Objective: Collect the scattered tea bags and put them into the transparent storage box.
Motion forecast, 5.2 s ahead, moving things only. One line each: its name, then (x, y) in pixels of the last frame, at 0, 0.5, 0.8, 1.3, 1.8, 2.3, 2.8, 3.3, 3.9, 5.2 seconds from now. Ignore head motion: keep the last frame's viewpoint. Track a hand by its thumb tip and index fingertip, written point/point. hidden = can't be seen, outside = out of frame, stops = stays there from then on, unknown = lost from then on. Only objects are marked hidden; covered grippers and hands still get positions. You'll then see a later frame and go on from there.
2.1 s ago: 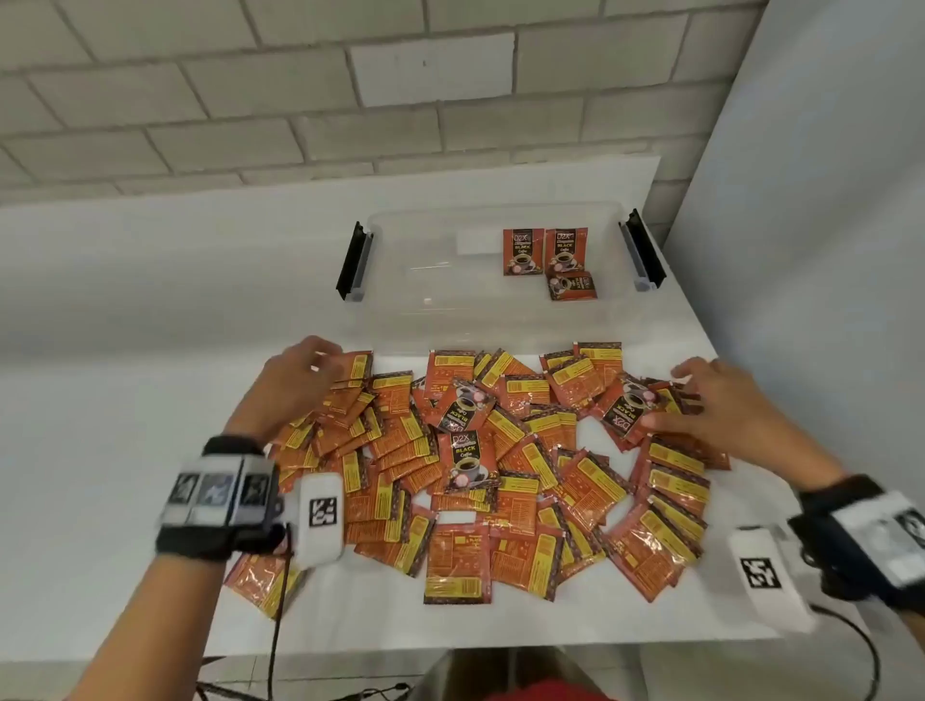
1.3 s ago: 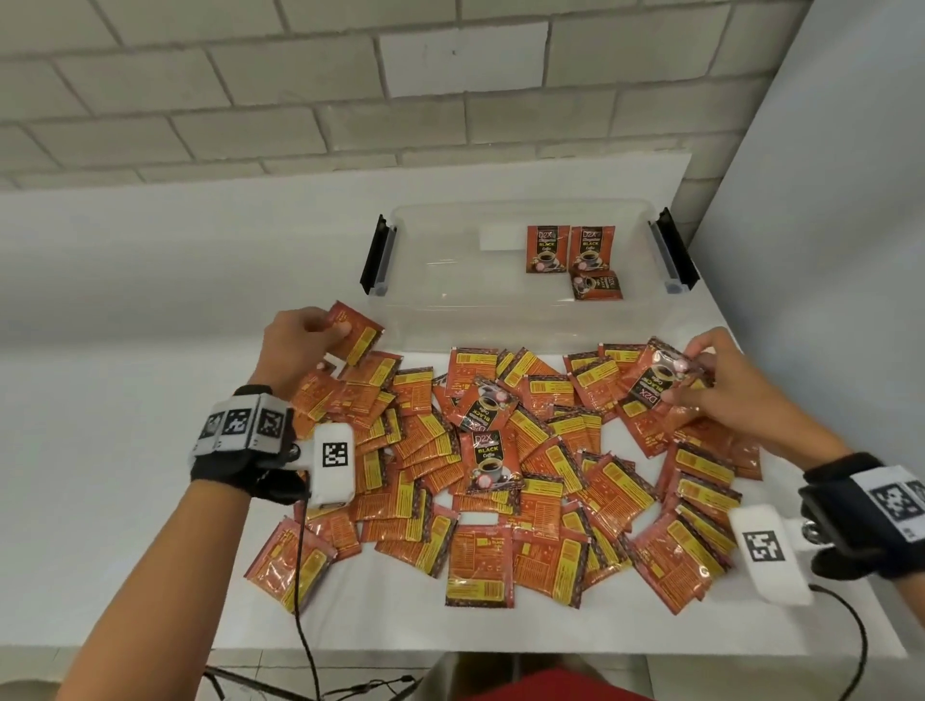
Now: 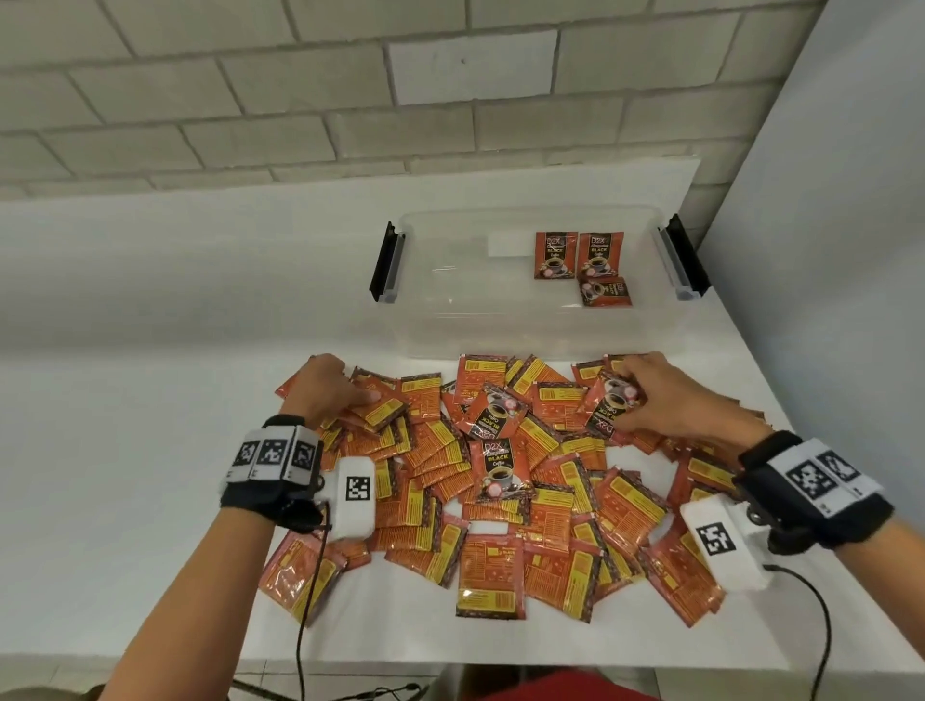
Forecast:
bunch of orange sachets: (354, 396) (325, 378) (333, 384) (384, 254) (487, 268) (492, 291) stops
bunch of orange sachets: (611, 400) (567, 392) (569, 390) (578, 281) (552, 287) (543, 292) stops
bunch of orange sachets: (493, 413) (493, 413) (493, 413) (493, 413) (493, 413) (493, 413) (494, 415) (436, 384) (381, 393) (333, 442)
bunch of orange sachets: hidden hidden hidden hidden hidden hidden (591, 389) (581, 394) (727, 385) (721, 574)
left hand: (382, 398)/(360, 391) (339, 372)/(317, 360) (340, 376)/(327, 366) (383, 230)/(381, 218) (493, 267)/(489, 263) (494, 305)/(465, 262) (498, 398)/(482, 377) (443, 375)/(428, 386) (390, 384)/(374, 380) (344, 439)/(316, 429)
right hand: (612, 426)/(610, 383) (562, 417)/(576, 374) (561, 412)/(574, 377) (573, 309)/(567, 279) (544, 307)/(544, 299) (562, 306)/(564, 266) (579, 403)/(614, 383) (565, 410)/(574, 360) (684, 384)/(717, 370) (681, 624)/(700, 523)

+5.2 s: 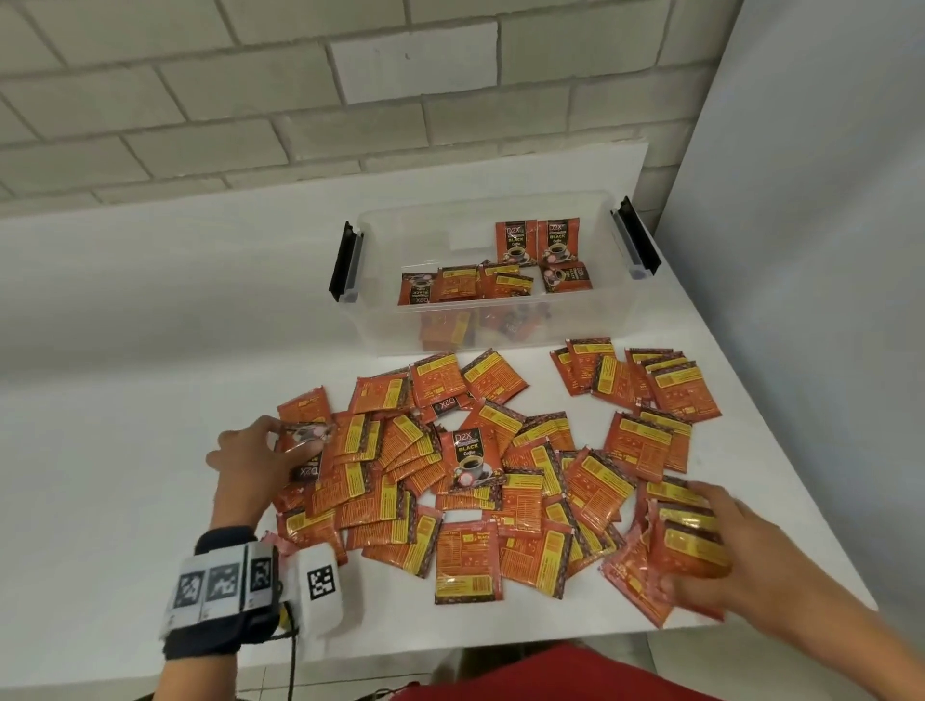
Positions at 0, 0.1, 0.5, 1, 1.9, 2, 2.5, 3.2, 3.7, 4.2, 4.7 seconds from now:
bunch of orange sachets: (305, 447) (303, 445) (294, 416) (286, 435) (310, 398) (306, 396) (370, 380) (390, 402) (396, 401) (400, 402) (445, 232)
bunch of orange sachets: (685, 538) (683, 531) (677, 495) (667, 424) (621, 384) (614, 383) (601, 374) (584, 315) (561, 253) (508, 266) (513, 275)
left hand: (316, 442)/(287, 435) (319, 438)/(287, 429) (304, 403)/(276, 387) (290, 421)/(291, 425) (320, 391)/(297, 376) (317, 385)/(294, 369) (381, 363)/(353, 342) (399, 389)/(386, 373) (408, 391)/(403, 371) (410, 389)/(405, 368) (447, 208)/(448, 189)
right hand: (650, 589)/(664, 491) (646, 568)/(670, 488) (655, 529)/(673, 465) (646, 453)/(671, 393) (605, 410)/(624, 354) (597, 412)/(617, 367) (591, 404)/(597, 352) (577, 341)/(580, 287) (557, 272)/(562, 224) (512, 279)/(506, 251) (553, 239)/(555, 215)

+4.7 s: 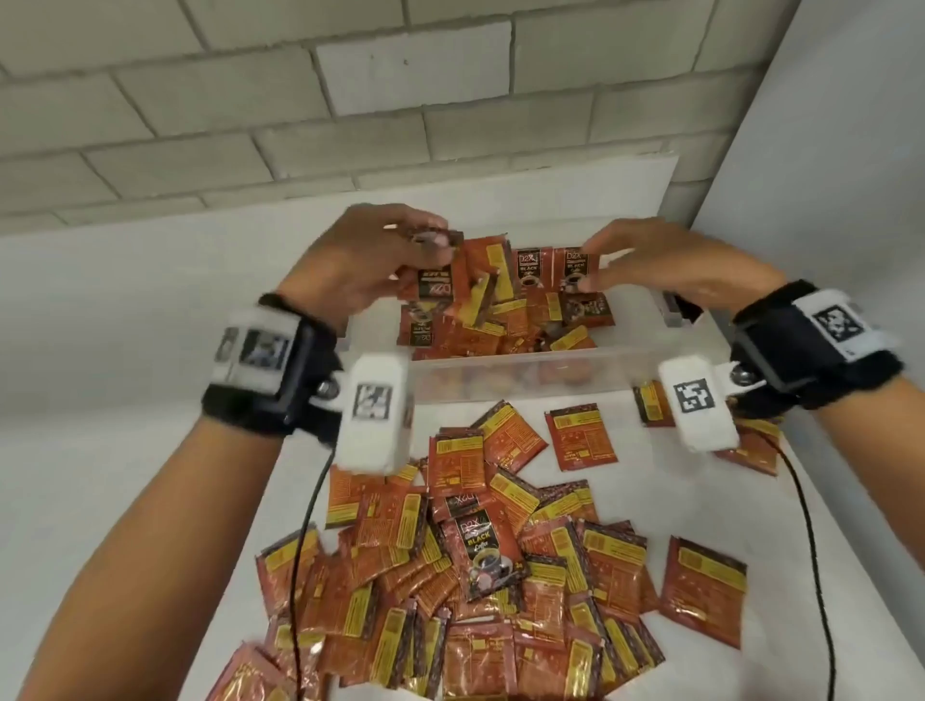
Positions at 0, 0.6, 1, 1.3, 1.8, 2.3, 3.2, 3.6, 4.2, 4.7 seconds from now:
bunch of orange sachets: (451, 278) (494, 315) stops
bunch of orange sachets: (753, 445) (740, 434) (737, 445) (703, 420) (690, 427) (718, 425) (729, 583) (718, 563) (598, 452) (613, 432)
bunch of orange sachets: (252, 678) (252, 678) (254, 696) outside (282, 589) (223, 539) (255, 480) (408, 480) (414, 467) (372, 442)
left hand: (454, 256)/(455, 231) (475, 294)/(478, 257) (312, 474)/(309, 436) outside/(246, 594) (306, 606)/(282, 584) (266, 544)/(246, 541) (295, 498)/(289, 475) (427, 506)/(420, 464) (419, 489)/(409, 451) (392, 458)/(379, 428)
right hand: (577, 283)/(578, 251) (715, 445)/(742, 391) (726, 447)/(757, 419) (683, 410)/(709, 385) (653, 432)/(696, 405) (676, 428)/(704, 384) (712, 625)/(697, 530) (708, 592)/(700, 530) (569, 466)/(586, 424) (582, 446)/(581, 418)

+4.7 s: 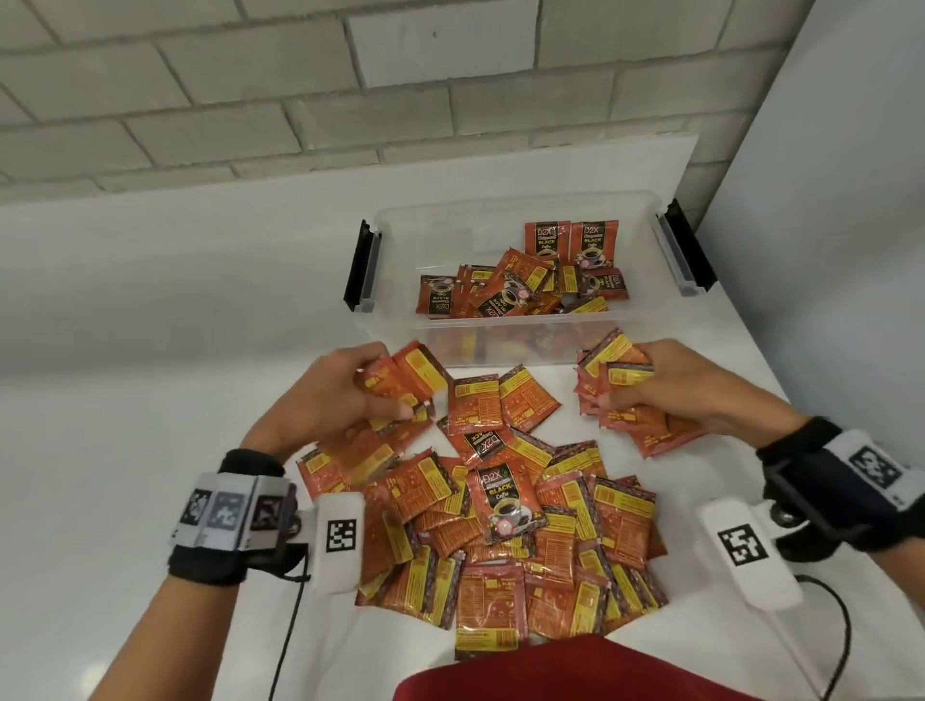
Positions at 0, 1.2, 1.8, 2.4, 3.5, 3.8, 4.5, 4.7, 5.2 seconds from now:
bunch of orange sachets: (626, 390) (549, 349) (582, 244) (550, 285) stops
bunch of orange sachets: (396, 390) (452, 339) (478, 216) (463, 270) stops
bunch of orange sachets: hidden hidden (449, 395) (449, 395) (444, 390) (425, 464) (355, 504) (380, 538) (312, 453)
bunch of orange sachets: hidden hidden (518, 404) (518, 404) (524, 389) (523, 425) (504, 451) (462, 443) (448, 446)
left hand: (413, 409)/(402, 382) (465, 353)/(464, 320) (487, 249)/(490, 234) (483, 274)/(464, 228) (453, 397)/(427, 379) (443, 489)/(427, 476) (375, 530)/(371, 477) (384, 567)/(372, 514) (335, 471)/(315, 449)
right hand: (595, 405)/(594, 380) (514, 364)/(505, 331) (554, 267)/(548, 247) (567, 295)/(572, 236) (518, 403)/(522, 342) (517, 448)/(505, 411) (497, 474)/(496, 430) (449, 467)/(455, 417) (449, 475)/(447, 429)

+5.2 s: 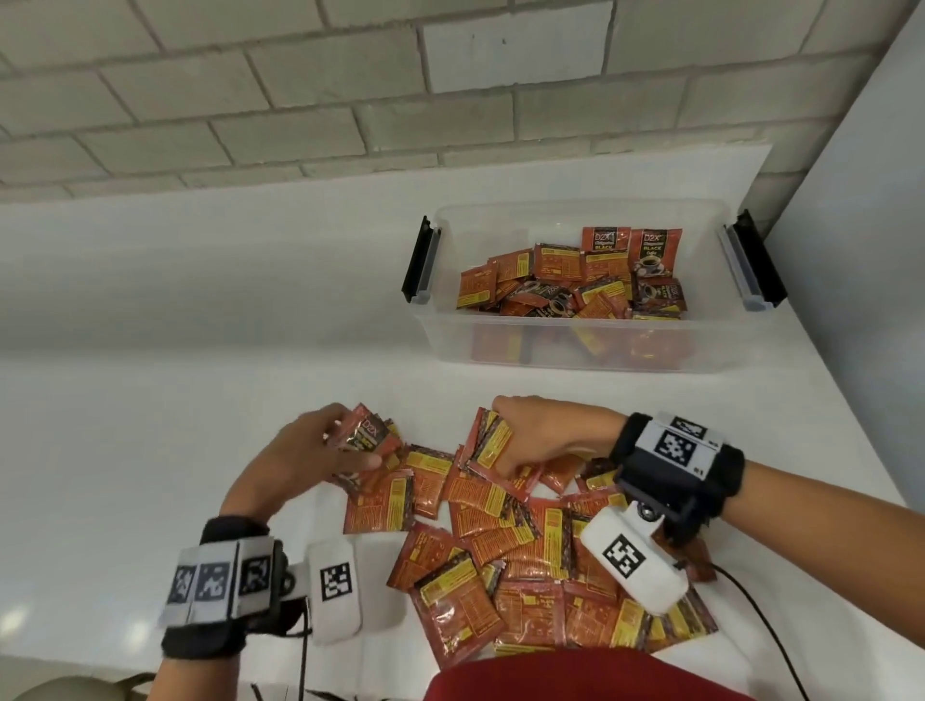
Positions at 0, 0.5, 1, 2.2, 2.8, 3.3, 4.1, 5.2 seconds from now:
bunch of orange sachets: (363, 442) (371, 441) (366, 470) (422, 385) (554, 250) (551, 275) stops
bunch of orange sachets: (493, 447) (440, 484) (469, 408) (575, 346) (639, 243) (650, 282) stops
bunch of orange sachets: hidden hidden hidden (502, 482) (502, 482) (502, 482) (501, 486) (528, 510)
bunch of orange sachets: hidden hidden (561, 447) (561, 447) (561, 447) (561, 447) (580, 409) (591, 516)
left hand: (383, 461)/(365, 438) (386, 461)/(368, 426) (385, 497)/(383, 430) (439, 415)/(431, 383) (558, 229)/(553, 219) (543, 252)/(526, 211) (513, 485)/(513, 444) (524, 532)/(546, 472)
right hand: (493, 476)/(493, 429) (434, 515)/(428, 443) (461, 436)/(464, 407) (570, 359)/(566, 337) (623, 263)/(640, 211) (626, 264)/(638, 212) (564, 416)/(570, 401) (587, 542)/(585, 465)

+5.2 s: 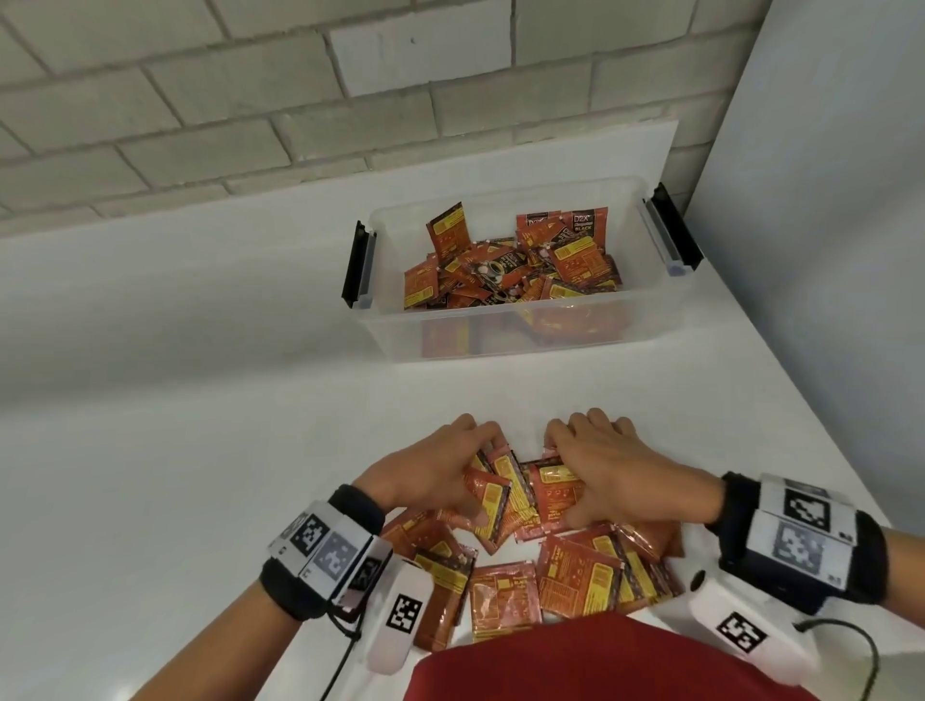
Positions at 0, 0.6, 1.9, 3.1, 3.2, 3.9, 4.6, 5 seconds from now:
bunch of orange sachets: (494, 496) (493, 306) (501, 264) (501, 264) (501, 264) (501, 264) hidden hidden
bunch of orange sachets: (555, 491) (591, 313) (568, 264) (568, 264) (568, 264) (568, 264) hidden hidden
bunch of orange sachets: (437, 581) (437, 581) (437, 581) (470, 592) (491, 612) (468, 508) (452, 229) (481, 210)
bunch of orange sachets: hidden (602, 452) (602, 452) (665, 513) (669, 511) (588, 599) (573, 294) (566, 216)
left hand: (492, 517)/(506, 456) (499, 317)/(497, 271) (454, 407)/(481, 363) (478, 609)/(494, 524) (486, 636)/(510, 534) (475, 524)/(461, 485) (473, 229)/(464, 215) (486, 228)/(480, 216)
right hand: (553, 516)/(543, 443) (564, 344)/(547, 304) (588, 366)/(584, 339) (653, 547)/(657, 468) (656, 545)/(659, 463) (582, 637)/(549, 578) (562, 325)/(541, 292) (552, 238)/(540, 221)

